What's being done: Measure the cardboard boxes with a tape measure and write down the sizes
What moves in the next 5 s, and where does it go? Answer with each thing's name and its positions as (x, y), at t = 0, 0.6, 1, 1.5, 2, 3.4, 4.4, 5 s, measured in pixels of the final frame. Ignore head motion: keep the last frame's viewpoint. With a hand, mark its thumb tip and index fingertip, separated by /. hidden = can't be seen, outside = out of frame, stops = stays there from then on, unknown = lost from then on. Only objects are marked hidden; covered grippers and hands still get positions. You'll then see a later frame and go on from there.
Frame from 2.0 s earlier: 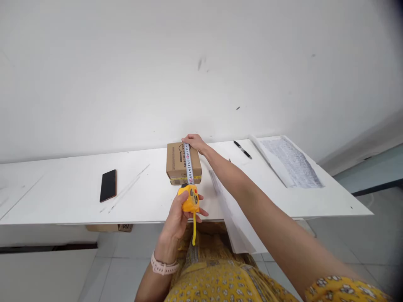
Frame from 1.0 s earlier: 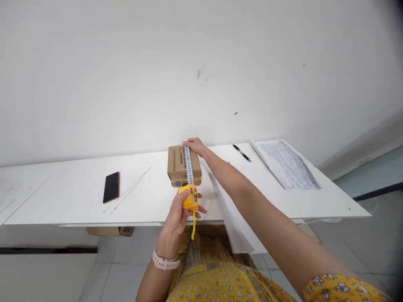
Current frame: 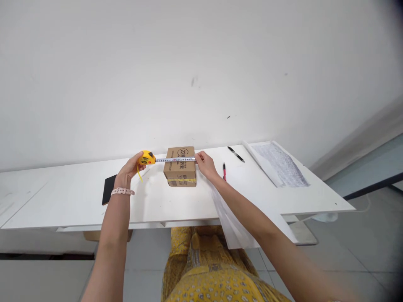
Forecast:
yellow tape measure: (147, 159) (152, 158) (154, 157) (155, 157) (154, 159) (164, 211) (176, 180) (181, 175)
small printed cardboard box: (180, 166) (180, 166) (180, 166) (180, 166) (180, 166) (178, 167) (178, 157) (178, 153)
left hand: (146, 152)/(148, 156) (151, 152)/(154, 156) (153, 151)/(156, 154) (153, 151)/(156, 154) (154, 157)/(156, 153) (163, 203)/(167, 203) (178, 173)/(179, 173) (185, 174)/(182, 167)
right hand: (196, 154)/(196, 160) (188, 158)/(186, 159) (189, 158)/(186, 159) (189, 158)/(189, 159) (189, 161)/(194, 167) (184, 176)/(181, 162) (185, 150)/(181, 142) (186, 143)/(178, 138)

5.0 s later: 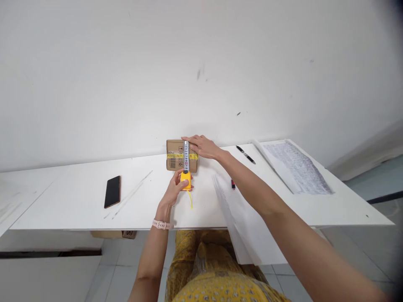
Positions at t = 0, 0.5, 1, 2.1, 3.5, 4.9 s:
yellow tape measure: (186, 181) (185, 187) (185, 189) (229, 214) (200, 193) (200, 193)
red pen: (233, 184) (233, 184) (233, 184) (233, 184) (243, 171) (234, 169)
left hand: (190, 180)/(187, 171) (189, 190)/(186, 177) (188, 195)/(186, 181) (234, 230)/(227, 195) (236, 198)/(229, 183) (236, 198)/(226, 182)
right hand: (190, 144)/(182, 138) (190, 144)/(182, 139) (190, 146)/(185, 136) (234, 193)/(225, 189) (223, 166)/(224, 172) (222, 172)/(228, 176)

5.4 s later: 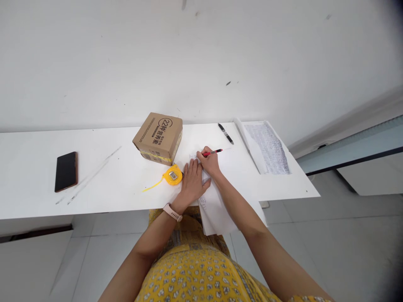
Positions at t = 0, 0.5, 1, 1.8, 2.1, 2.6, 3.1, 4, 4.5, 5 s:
yellow tape measure: (173, 175) (173, 175) (173, 175) (173, 175) (173, 175) (174, 175) (176, 183) (136, 175) (138, 183) (138, 178)
red pen: (211, 152) (211, 152) (211, 152) (212, 152) (218, 153) (215, 171) (229, 256) stops
left hand: (209, 179)/(200, 163) (209, 179)/(200, 163) (209, 179)/(201, 163) (209, 179)/(201, 163) (209, 178)/(201, 164) (178, 181)/(174, 170) (176, 191)/(177, 179) (126, 175)/(141, 171) (129, 182)/(144, 178) (131, 172)/(144, 172)
right hand: (199, 153)/(204, 157) (200, 153)/(205, 157) (200, 153)/(206, 157) (201, 153)/(207, 157) (203, 150)/(208, 155) (220, 161)/(211, 158) (188, 168)/(179, 178) (162, 109)/(167, 112) (160, 114)/(164, 123) unknown

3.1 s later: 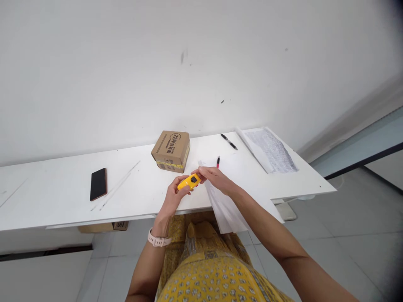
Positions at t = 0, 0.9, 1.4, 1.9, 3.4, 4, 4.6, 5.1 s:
yellow tape measure: (190, 183) (157, 179) (158, 186) (159, 179) (137, 190) (136, 196) (149, 194) (163, 202)
small printed cardboard box: (171, 151) (171, 151) (171, 151) (171, 151) (169, 163) (169, 164) (174, 168) (178, 159)
left hand: (190, 186)/(190, 179) (151, 173)/(161, 173) (154, 178)/(163, 178) (154, 171)/(163, 173) (134, 182)/(148, 183) (130, 190)/(145, 188) (145, 190)/(153, 182) (159, 206)/(166, 188)
right hand: (197, 167)/(191, 177) (173, 127)/(177, 128) (172, 130)/(175, 137) unknown

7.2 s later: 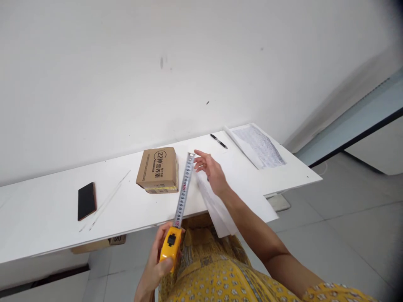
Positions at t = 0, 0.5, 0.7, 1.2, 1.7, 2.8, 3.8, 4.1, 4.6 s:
yellow tape measure: (171, 247) (194, 225) (188, 210) (177, 186) stops
red pen: (200, 182) (200, 182) (200, 182) (220, 165) (217, 150) (203, 157) stops
left hand: (170, 258)/(175, 226) (201, 236)/(187, 204) (198, 217)/(185, 196) (183, 190)/(178, 179) (212, 192)/(204, 176) (211, 187)/(202, 173) stops
right hand: (204, 158)/(192, 155) (203, 195)/(198, 196) (208, 173)/(207, 175) (214, 164)/(208, 163) (206, 156)/(209, 154) (201, 164)/(207, 166) stops

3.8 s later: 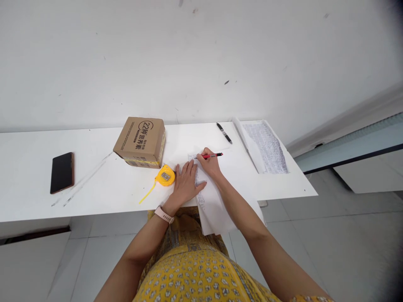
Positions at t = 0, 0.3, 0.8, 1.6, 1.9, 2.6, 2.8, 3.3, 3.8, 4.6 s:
yellow tape measure: (166, 175) (166, 175) (166, 175) (166, 175) (166, 175) (166, 175) (164, 174) (171, 181) (157, 204) (130, 199)
red pen: (212, 155) (212, 155) (213, 155) (213, 155) (213, 155) (220, 156) (219, 164) (222, 184) stops
right hand: (199, 156)/(205, 159) (199, 155)/(205, 158) (199, 156)/(206, 158) (200, 156)/(206, 158) (201, 155)/(207, 158) (205, 151)/(209, 154) (213, 156)/(209, 155) (197, 166)/(190, 168) (168, 163)/(175, 163) (137, 118)/(147, 124)

